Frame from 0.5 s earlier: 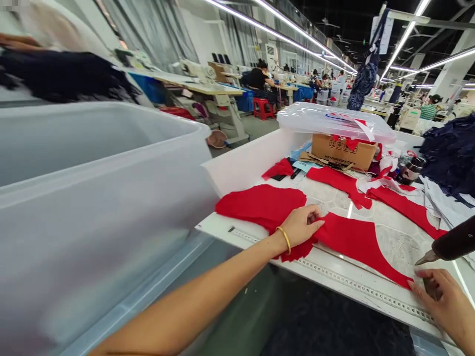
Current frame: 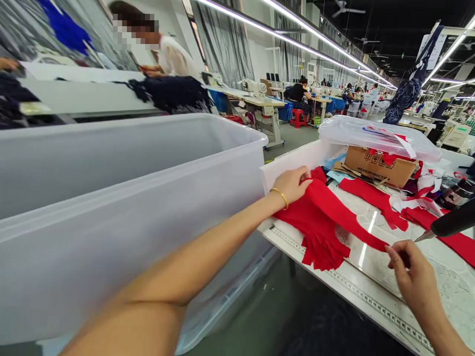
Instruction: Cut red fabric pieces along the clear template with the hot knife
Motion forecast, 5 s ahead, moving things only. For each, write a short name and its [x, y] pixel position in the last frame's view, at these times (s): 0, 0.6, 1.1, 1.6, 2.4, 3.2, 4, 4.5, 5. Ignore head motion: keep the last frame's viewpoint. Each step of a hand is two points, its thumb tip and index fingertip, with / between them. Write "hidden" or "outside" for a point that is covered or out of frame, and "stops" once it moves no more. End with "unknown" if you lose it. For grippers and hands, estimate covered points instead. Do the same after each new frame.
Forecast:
red fabric piece: [334, 208] [310, 213] [301, 208] hidden hidden hidden hidden hidden hidden
red fabric piece: [444, 229] [444, 229] [444, 229] [444, 229] [446, 235] [445, 234] [446, 261] [443, 278] [432, 275]
left hand: [308, 182]/[308, 183] [276, 200]/[279, 201] [347, 215]/[347, 215] [402, 221]/[406, 217] [400, 215]/[399, 220] [396, 214]/[397, 218] [419, 237]/[407, 240] [391, 233]/[371, 231] [379, 257]/[396, 262]
right hand: [387, 247]/[390, 257] [378, 260]/[380, 266] [440, 273]/[443, 261] [456, 267]/[455, 256] [458, 268]/[458, 266] [456, 266]/[457, 268] [464, 267]/[460, 270] [474, 280]/[470, 291] [457, 272]/[455, 270]

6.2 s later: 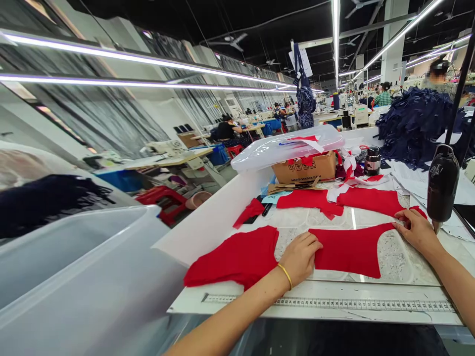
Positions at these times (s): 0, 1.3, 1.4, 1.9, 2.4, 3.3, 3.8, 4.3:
black hot knife: [442, 186] [442, 186] [442, 186] [442, 186] [442, 186] [442, 186] [424, 199] [424, 183]
sheer red mesh piece: [306, 199] [303, 204] [304, 206] [332, 234] [333, 300] [346, 247] [338, 242] [338, 242]
left hand: [312, 249]/[324, 248] [343, 218]/[341, 221] [345, 220]/[343, 223] [315, 230]/[319, 231] [312, 289]/[309, 292] [319, 235]/[316, 238] [366, 258]/[366, 234] [402, 258]/[397, 231]
right hand: [394, 221]/[395, 218] [356, 222]/[356, 217] [351, 224]/[351, 221] [361, 245]/[358, 248] unknown

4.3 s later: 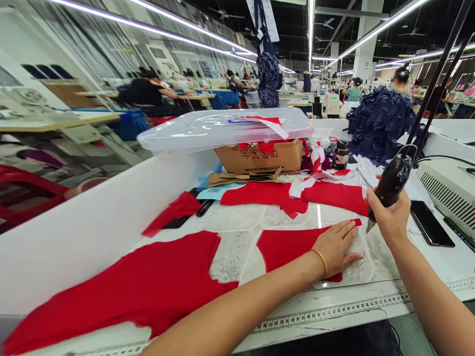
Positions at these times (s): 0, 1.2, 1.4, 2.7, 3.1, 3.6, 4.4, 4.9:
black hot knife: [391, 185] [389, 180] [397, 183] hidden [335, 239] [264, 243] [259, 255] [277, 261]
left hand: [364, 258]/[360, 230] [364, 255]/[358, 229] [347, 258]/[347, 231] [324, 293]/[329, 259] [264, 271]/[293, 253] [268, 267]/[289, 255] [263, 263]/[284, 250] [262, 263]/[281, 250]
right hand: [368, 189]/[374, 187] [366, 184]/[375, 182] [371, 185]/[380, 180] unknown

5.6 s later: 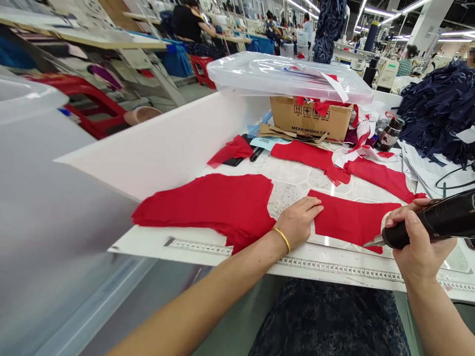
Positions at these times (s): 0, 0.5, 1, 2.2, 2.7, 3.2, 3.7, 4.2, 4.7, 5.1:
black hot knife: [435, 222] [426, 198] [359, 152] [343, 154] [350, 163] [363, 178] [373, 161] [370, 160] [366, 153] [381, 156]
left hand: [305, 214]/[323, 209] [296, 224]/[319, 217] [300, 229]/[319, 219] [303, 230]/[318, 222] [312, 240]/[320, 238] [303, 228]/[310, 234] [306, 234]/[319, 231] [306, 233]/[319, 227] [314, 234]/[321, 223] [315, 236]/[321, 223]
right hand: [404, 210]/[413, 205] [393, 191]/[402, 186] [332, 152]/[342, 150] [313, 158]/[323, 156] [320, 166]/[328, 163] [329, 181]/[337, 174] [343, 160]/[352, 155] [339, 160]/[350, 155] [340, 153]/[349, 151] [351, 155]/[361, 152]

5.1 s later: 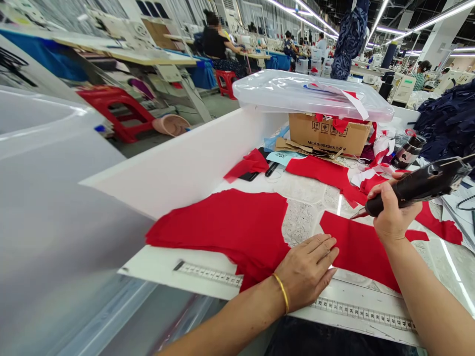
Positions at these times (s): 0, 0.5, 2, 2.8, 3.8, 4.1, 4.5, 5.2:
black hot knife: [417, 187] [431, 194] outside outside outside outside stops
red fabric piece: [358, 247] [358, 247] [358, 247] [358, 247] [367, 266] [331, 276] [305, 259] [253, 220]
sheer red mesh piece: [358, 247] [358, 247] [358, 247] [358, 247] [367, 266] [331, 276] [305, 259] [253, 220]
left hand: [334, 267]/[340, 252] [337, 272]/[342, 257] [378, 265]/[389, 258] [375, 262]/[391, 258] [342, 265]/[334, 270] [308, 281]/[295, 285] [261, 246]/[266, 244] [169, 224]/[193, 225]
right hand: [381, 182]/[391, 179] [397, 187]/[403, 188] [447, 196]/[458, 197] [464, 197]/[473, 200] [433, 225]/[458, 230] [362, 229]/[358, 231] [363, 219]/[367, 225] [311, 262]/[311, 270]

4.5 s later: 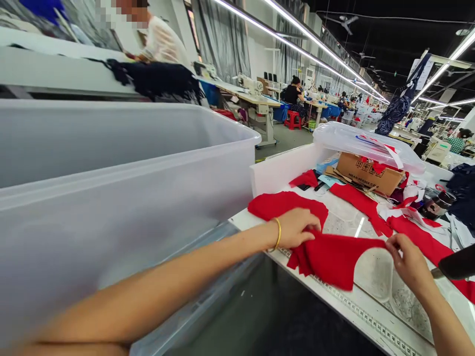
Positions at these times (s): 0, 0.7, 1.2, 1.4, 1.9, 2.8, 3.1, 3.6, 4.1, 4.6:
red fabric piece: [335, 257] [301, 219] [291, 211] [291, 211] hidden hidden hidden hidden hidden hidden
sheer red mesh piece: [335, 257] [301, 219] [291, 211] [291, 211] hidden hidden hidden hidden hidden hidden
red fabric piece: hidden hidden [432, 242] [432, 242] [426, 239] [423, 277] [413, 271] [413, 272] [407, 270] [405, 271]
left hand: [312, 233]/[315, 234] [261, 202]/[270, 208] [321, 209]/[324, 215] [369, 228]/[368, 231] [386, 222]/[383, 226] [353, 262]/[353, 262] [361, 264]/[367, 263] [371, 271]/[375, 266] [372, 237]/[373, 239] [381, 238]/[379, 242]
right hand: [387, 241]/[389, 249] [341, 261]/[339, 267] [388, 277]/[384, 282] [391, 277]/[387, 282] [391, 278]/[389, 283] [416, 288]/[412, 294] [456, 312]/[448, 307] outside/[471, 327] outside/[471, 326] outside/[474, 322]

